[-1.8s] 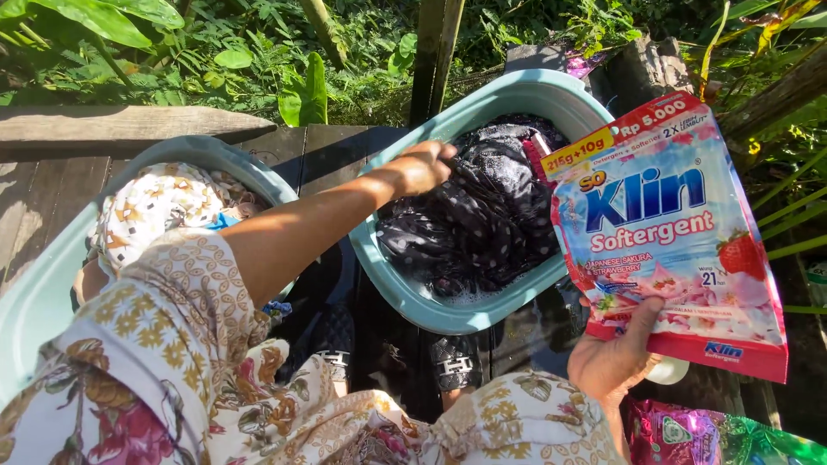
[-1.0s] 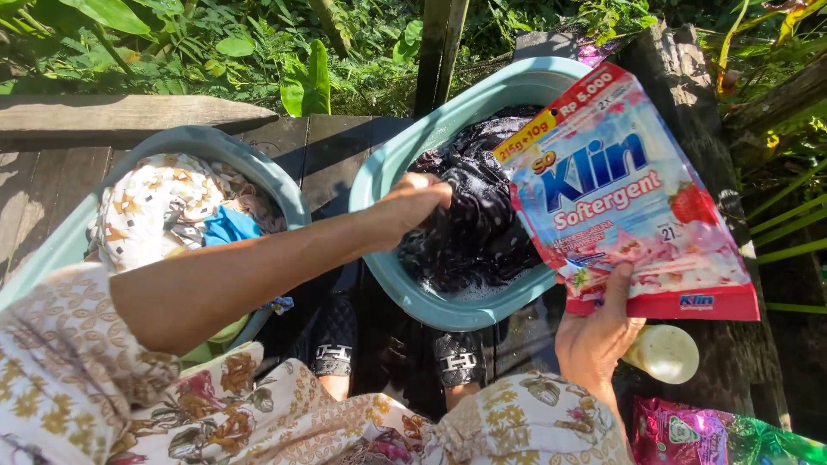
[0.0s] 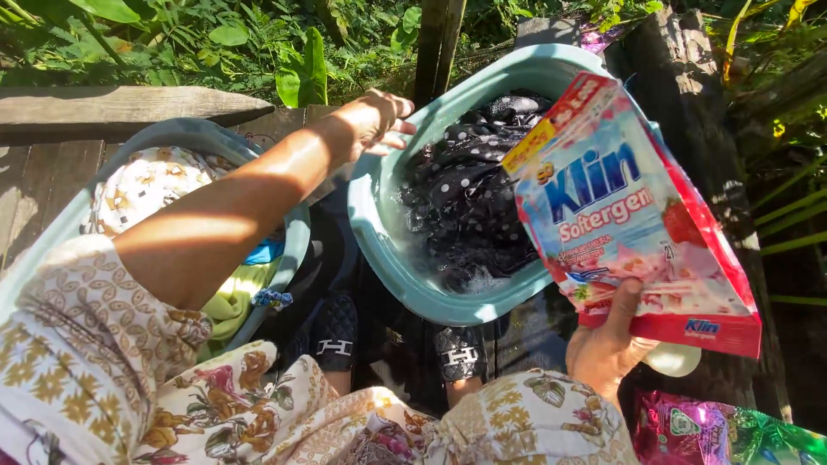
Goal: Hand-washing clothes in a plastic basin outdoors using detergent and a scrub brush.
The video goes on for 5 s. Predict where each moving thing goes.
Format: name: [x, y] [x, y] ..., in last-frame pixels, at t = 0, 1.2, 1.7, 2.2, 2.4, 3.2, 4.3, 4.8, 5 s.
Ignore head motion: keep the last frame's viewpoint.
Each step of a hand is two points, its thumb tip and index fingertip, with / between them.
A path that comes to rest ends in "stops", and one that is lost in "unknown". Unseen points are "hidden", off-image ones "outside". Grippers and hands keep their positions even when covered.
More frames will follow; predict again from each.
So Klin detergent packet: [623, 220] [559, 179] [618, 245] [680, 412] [693, 458] [698, 456] hidden hidden hidden
black polka-dot garment: [472, 194] [472, 194] [472, 194] [472, 194] [472, 194] [497, 203] [494, 211] stops
pink scrub brush: [569, 164] [569, 164] [569, 164] [569, 164] [569, 164] hidden [569, 148] [523, 149] [522, 146]
left hand: [412, 103]/[417, 106] [577, 272]/[572, 250] [554, 278]/[540, 284] [564, 310]/[581, 276] [520, 252]/[530, 228] [451, 244]/[481, 201] [460, 222]/[479, 217] [453, 217]/[442, 182] [466, 230]/[466, 212]
right hand: [637, 290]/[698, 282] [555, 252]/[542, 241] [682, 342]/[718, 328] [719, 464]/outside outside [595, 213]/[590, 199] [557, 161]/[566, 154] [516, 166]/[530, 139] [514, 166]/[528, 151]

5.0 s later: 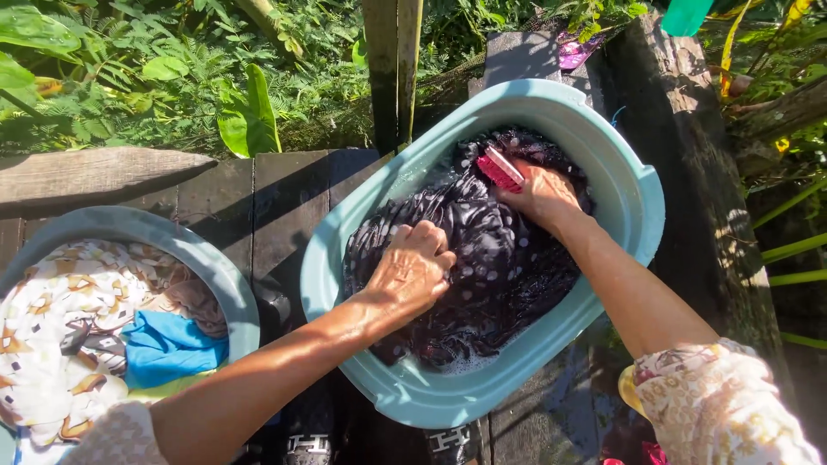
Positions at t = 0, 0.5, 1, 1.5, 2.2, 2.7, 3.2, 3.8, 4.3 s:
pink scrub brush: [501, 169] [390, 254] [379, 271] [392, 257] [518, 166] [501, 168] [506, 160] [446, 192] [543, 170]
left hand: [448, 285]/[446, 263] [368, 305]/[374, 291] [387, 336]/[379, 330] [368, 370]/[378, 327] [365, 344]/[360, 344] [410, 344]/[377, 343] [412, 352]/[385, 350] [409, 340]/[401, 321] [430, 299]/[433, 253]
right hand: [495, 196]/[508, 175] [415, 265]/[403, 230] [408, 266]/[390, 235] [415, 264]/[391, 245] [503, 187]/[493, 163] [481, 191]/[473, 170] [496, 178]/[492, 158] [453, 218]/[442, 191] [529, 188]/[553, 156]

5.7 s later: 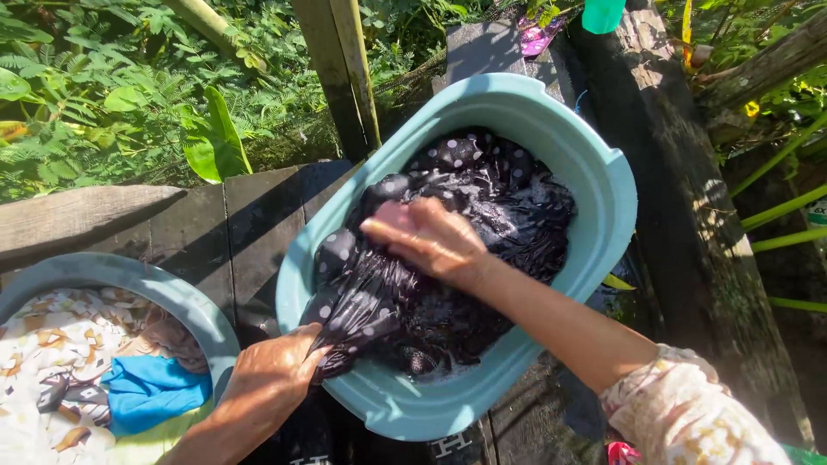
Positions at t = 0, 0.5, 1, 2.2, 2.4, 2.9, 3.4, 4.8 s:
black polka-dot garment: [446, 252] [439, 260] [436, 256] [448, 254] [433, 257] stops
pink scrub brush: [395, 221] [406, 228] [409, 219] [487, 185] [472, 202] [483, 176] [505, 172] [498, 182]
left hand: [323, 347]/[318, 335] [325, 360]/[324, 348] [312, 345]/[307, 335] [341, 232]/[343, 229] [288, 234]/[307, 232] [276, 286]/[300, 276] [262, 288]/[262, 306] [324, 320]/[313, 325]
right hand: [410, 237]/[394, 202] [413, 256]/[382, 243] [411, 255]/[382, 238] [487, 190]/[493, 160] [460, 199]/[463, 167] [458, 191]/[452, 165] [488, 191]/[484, 159] [487, 207]/[476, 184]

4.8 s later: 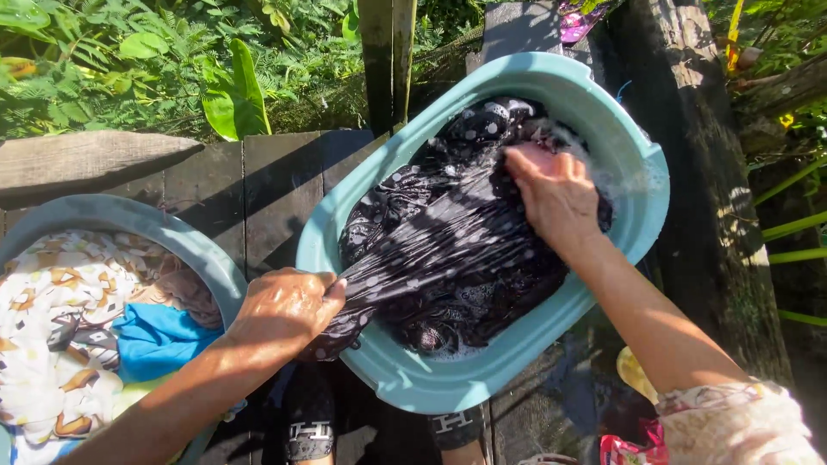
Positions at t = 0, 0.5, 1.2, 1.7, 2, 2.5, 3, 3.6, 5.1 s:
black polka-dot garment: [455, 232] [465, 228] [453, 242] [450, 238] [447, 237] [443, 235] [445, 236] [449, 231] [473, 217]
pink scrub brush: [530, 161] [570, 173] [441, 212] [444, 205] [435, 211] [442, 209] [447, 208] [371, 268] [513, 175]
left hand: [344, 286]/[331, 290] [452, 213]/[447, 214] [315, 277]/[308, 280] [341, 313]/[326, 316] [347, 312]/[334, 312] [349, 311]/[343, 306] [347, 312]/[336, 312] [341, 309]/[334, 303] [425, 267]/[427, 219]
right hand: [516, 186]/[506, 161] [577, 151]/[567, 143] [440, 238]/[420, 213] [446, 230]/[427, 206] [443, 223]/[433, 194] [445, 231]/[432, 203] [445, 231]/[437, 201] [403, 260]/[390, 226] [496, 183]/[520, 176]

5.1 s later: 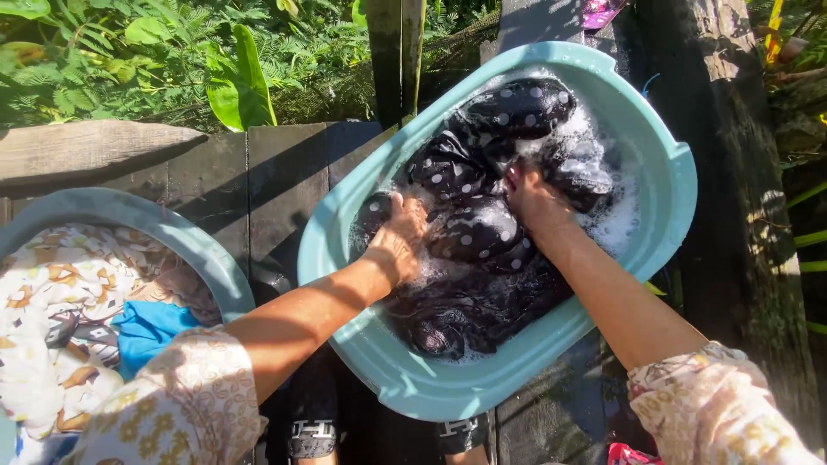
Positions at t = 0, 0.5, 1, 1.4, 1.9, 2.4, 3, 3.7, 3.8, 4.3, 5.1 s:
black polka-dot garment: [478, 220] [461, 243] [472, 234] [457, 249] [451, 249] [456, 246] [462, 244] [455, 244] [456, 238] [456, 240] [475, 213]
pink scrub brush: [519, 177] [570, 178] [355, 282] [466, 189] [493, 170] [516, 162] [413, 209] [459, 197] [533, 164] [528, 173] [544, 175]
left hand: [428, 271]/[430, 221] [366, 358]/[368, 299] [297, 293]/[314, 298] [346, 318]/[330, 286] [320, 266]/[334, 245] [365, 301]/[340, 265] [347, 294]/[331, 283] [331, 298]/[323, 302] [334, 296]/[323, 300] [346, 297]/[338, 281] [454, 281]/[464, 226]
right hand: [502, 185]/[527, 178] [547, 181]/[577, 186] [373, 301]/[340, 276] [459, 225]/[452, 185] [489, 199]/[484, 153] [494, 188]/[498, 151] [431, 229]/[425, 204] [454, 224]/[438, 202] [511, 182]/[510, 164] [514, 189]/[511, 171] [530, 187]/[536, 167]

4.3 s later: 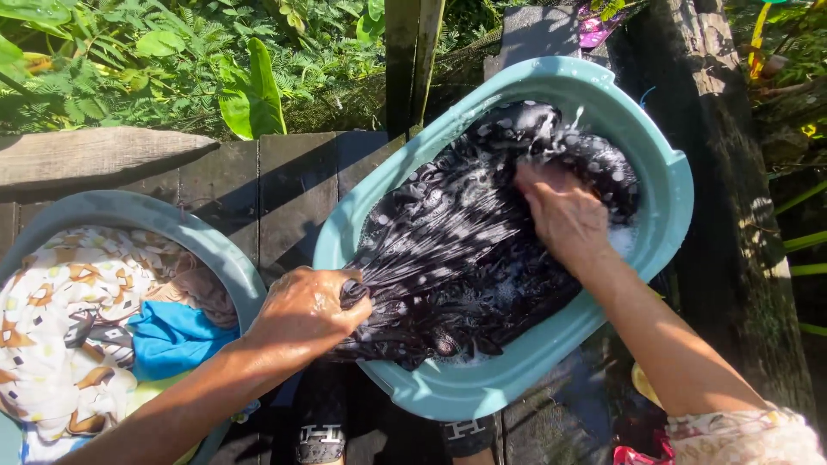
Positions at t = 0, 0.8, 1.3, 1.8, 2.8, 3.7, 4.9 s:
black polka-dot garment: [476, 239] [488, 216] [484, 225] [489, 240] [490, 225] [497, 235] [489, 236]
pink scrub brush: [540, 178] [553, 181] [576, 224] [480, 236] [389, 263] [439, 214] [477, 208]
left hand: [370, 293]/[361, 277] [467, 282]/[477, 229] [423, 322]/[439, 293] [404, 285]/[369, 285] [345, 343]/[360, 319] [329, 280]/[339, 256] [358, 329]/[360, 304]
right hand: [527, 194]/[523, 176] [540, 192]/[545, 173] [556, 215]/[584, 214] [478, 252]/[504, 243] [410, 258]/[397, 221] [450, 229]/[446, 188] [469, 230]/[454, 205]

